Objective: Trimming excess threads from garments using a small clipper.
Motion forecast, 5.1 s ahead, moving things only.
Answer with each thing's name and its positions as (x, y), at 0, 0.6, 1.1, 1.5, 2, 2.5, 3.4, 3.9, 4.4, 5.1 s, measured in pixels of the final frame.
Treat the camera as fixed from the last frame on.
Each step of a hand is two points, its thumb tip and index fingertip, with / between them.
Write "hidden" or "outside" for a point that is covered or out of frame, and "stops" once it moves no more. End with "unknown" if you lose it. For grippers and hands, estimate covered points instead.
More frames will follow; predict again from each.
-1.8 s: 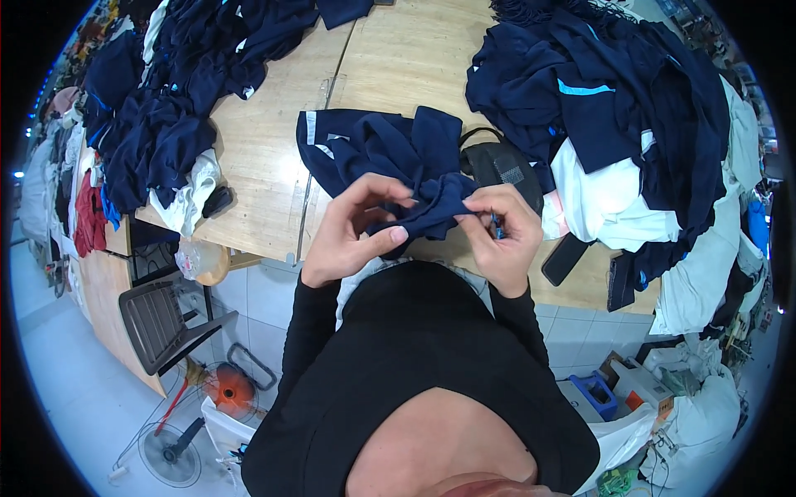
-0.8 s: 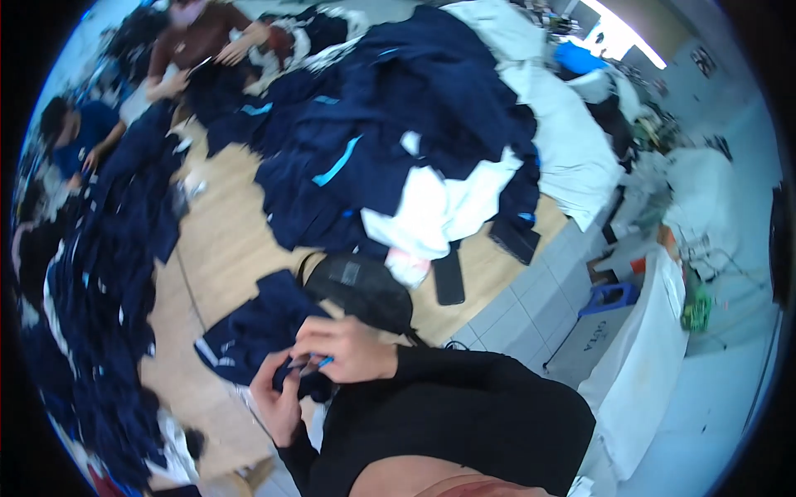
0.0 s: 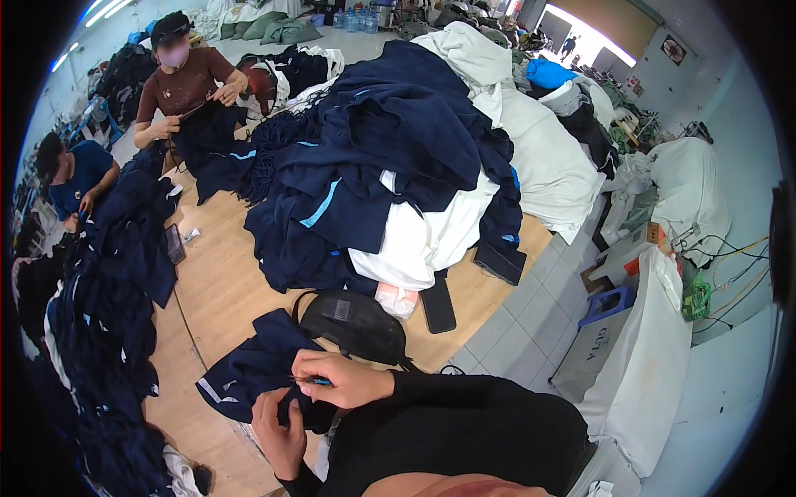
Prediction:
navy shorts with white trim: (264, 368) (261, 367) (258, 368) (255, 366) (261, 375) (251, 387) stops
small blue thread clipper: (313, 380) (311, 384) (307, 370) (308, 369) (340, 347) (341, 382) (329, 389) (334, 380) stops
right hand: (302, 389)/(308, 387) (294, 395)/(304, 397) (298, 385)/(305, 390) (296, 382)/(304, 389) (333, 325)/(320, 334) (326, 396)/(330, 383) (318, 402)/(321, 386) (324, 395)/(327, 379) stops

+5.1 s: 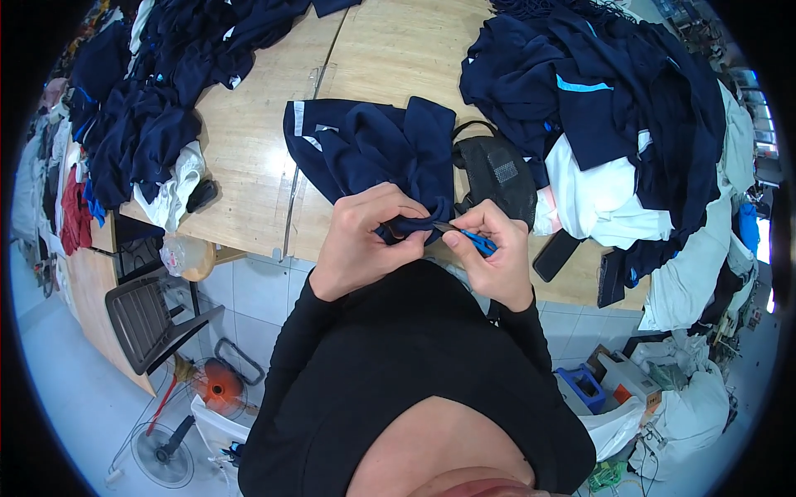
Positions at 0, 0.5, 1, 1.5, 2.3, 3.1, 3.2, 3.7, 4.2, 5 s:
small blue thread clipper: (469, 237) (488, 232) (496, 213) (483, 235) (476, 228) (521, 198) (520, 210) (467, 234) stops
left hand: (420, 232)/(421, 216) (417, 238)/(424, 220) (408, 236)/(417, 218) (416, 239)/(419, 218) (411, 237)/(421, 220) (408, 224)/(418, 209) (403, 219)/(413, 204) (396, 222)/(408, 209) (401, 224)/(413, 210) (410, 226)/(419, 216)
right hand: (446, 234)/(461, 231) (460, 225)/(466, 199) (480, 209)/(475, 216) (438, 228)/(447, 210) (442, 224)/(451, 223) (539, 178)/(509, 182) (548, 191)/(505, 195) (445, 237)/(455, 224) (438, 238)/(451, 228) (438, 238)/(456, 226)

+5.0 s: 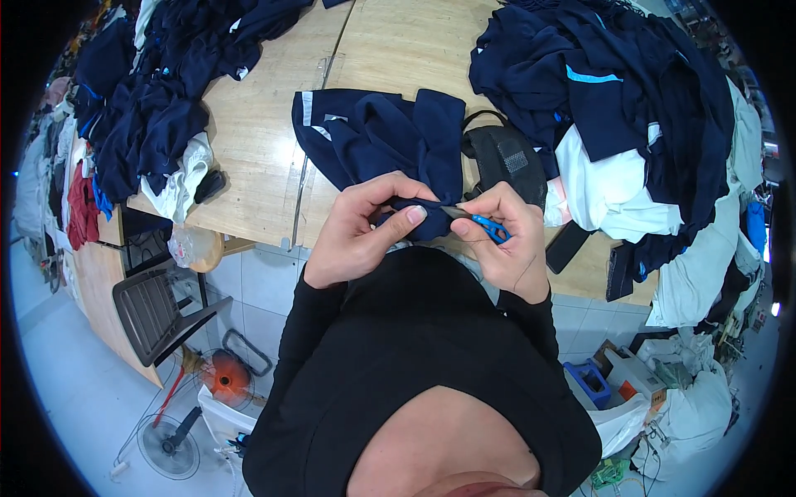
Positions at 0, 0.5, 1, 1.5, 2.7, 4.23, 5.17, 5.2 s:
navy shorts with white trim: (389, 147) (390, 145) (388, 146) (421, 133) (417, 151) (433, 126) (412, 127) (411, 127)
small blue thread clipper: (479, 221) (479, 226) (494, 217) (460, 222) (555, 183) (476, 174) (480, 179) (483, 178)
left hand: (420, 213)/(430, 203) (422, 217)/(431, 205) (425, 220)/(431, 206) (415, 205)/(421, 193) (407, 199)/(386, 186) (461, 216)/(470, 203) (410, 200)/(404, 169) (415, 205)/(409, 181)
right hand: (449, 226)/(467, 214) (450, 231)/(465, 222) (468, 216)/(479, 208) (434, 218)/(443, 201) (535, 177)/(531, 168) (447, 192)/(465, 162) (439, 177)/(466, 167) (443, 175)/(469, 166)

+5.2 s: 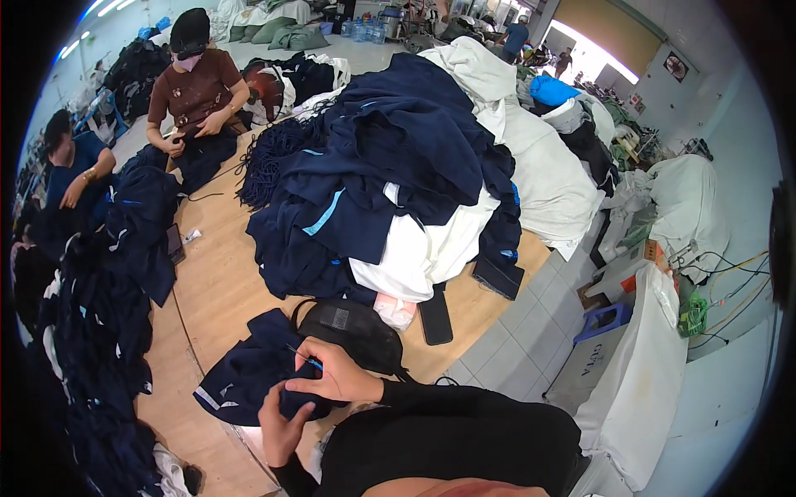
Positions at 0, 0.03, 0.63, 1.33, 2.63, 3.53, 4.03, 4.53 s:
small blue thread clipper: (313, 363) (314, 361) (332, 344) (321, 354) hidden (326, 344) (325, 350) (317, 368)
left hand: (303, 405)/(282, 391) (310, 405)/(293, 394) (285, 397)/(269, 401) (341, 382)/(340, 367) (284, 376)/(289, 389) (336, 417)/(313, 400) (304, 390)/(296, 392) (301, 406)/(290, 403)
right hand: (291, 385)/(301, 364) (291, 382)/(301, 362) (313, 343)/(310, 349) (308, 366)/(305, 339) (321, 358)/(322, 354) (316, 351)/(318, 353) (309, 377)/(298, 347) (295, 384)/(297, 371)

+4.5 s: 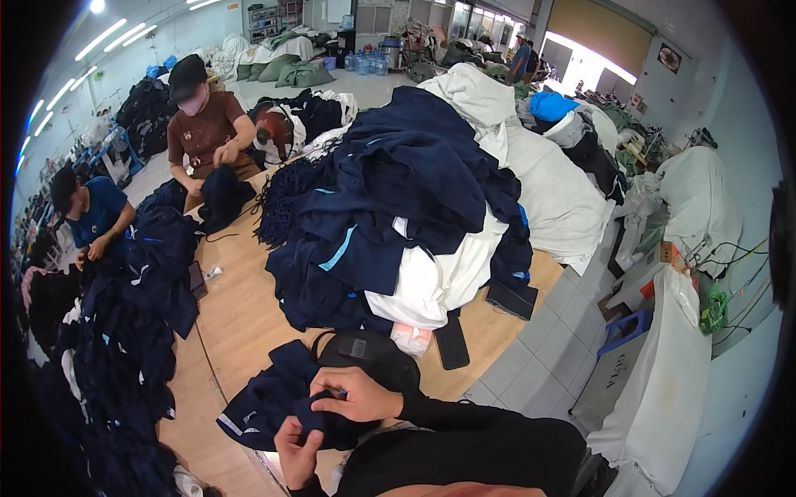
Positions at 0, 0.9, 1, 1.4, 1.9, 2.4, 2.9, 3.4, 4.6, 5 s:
navy shorts with white trim: (289, 398) (281, 397) (280, 396) (282, 396) (283, 398) (288, 395) (281, 401) (279, 407) (273, 409) (272, 407)
small blue thread clipper: (336, 393) (343, 395) (337, 400) (333, 396) (335, 383) (348, 366) (337, 397) (345, 376) (357, 374) (356, 386)
left hand: (322, 430)/(311, 427) (305, 422)/(294, 407) (305, 418)/(288, 401) (307, 419)/(296, 420) (291, 418)/(292, 415) (298, 432)/(260, 401) (315, 435)/(269, 404) (316, 428)/(267, 396) (305, 419)/(292, 406) (305, 421)/(289, 404)
right hand: (315, 408)/(317, 396) (324, 415)/(318, 399) (317, 417)/(316, 404) (314, 405)/(320, 400) (316, 387)/(320, 385) (329, 367)/(336, 373) (312, 401)/(316, 400) (324, 387)/(319, 376) (338, 369)/(343, 375) (354, 387)/(349, 379)

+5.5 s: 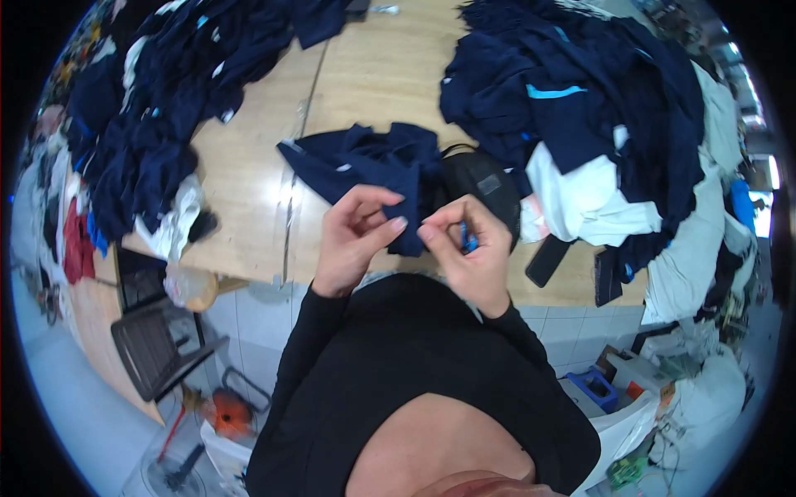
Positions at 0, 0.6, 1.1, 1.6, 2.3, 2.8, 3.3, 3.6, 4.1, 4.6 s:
navy shorts with white trim: (379, 174) (400, 168) (395, 169) (395, 170) (391, 170) (386, 170) (379, 179) (382, 168) stops
small blue thread clipper: (465, 236) (436, 213) (433, 214) (445, 214) (432, 216) (423, 213) (468, 215) (433, 220) (441, 217) (434, 229)
left hand: (401, 226)/(394, 201) (403, 236)/(391, 204) (405, 244)/(392, 204) (385, 223)/(381, 191) (375, 215)/(382, 183) (361, 208)/(366, 180) (331, 195)/(323, 171) (398, 219)/(400, 187) (406, 223)/(412, 193) (403, 222)/(406, 206)
right hand: (427, 227)/(433, 227) (409, 223)/(415, 232) (411, 220)/(415, 227) (420, 218)/(428, 224) (413, 219)/(423, 224) (409, 220)/(416, 215) (446, 209)/(452, 197) (407, 224)/(415, 204) (425, 214)/(431, 203) (418, 230)/(428, 223)

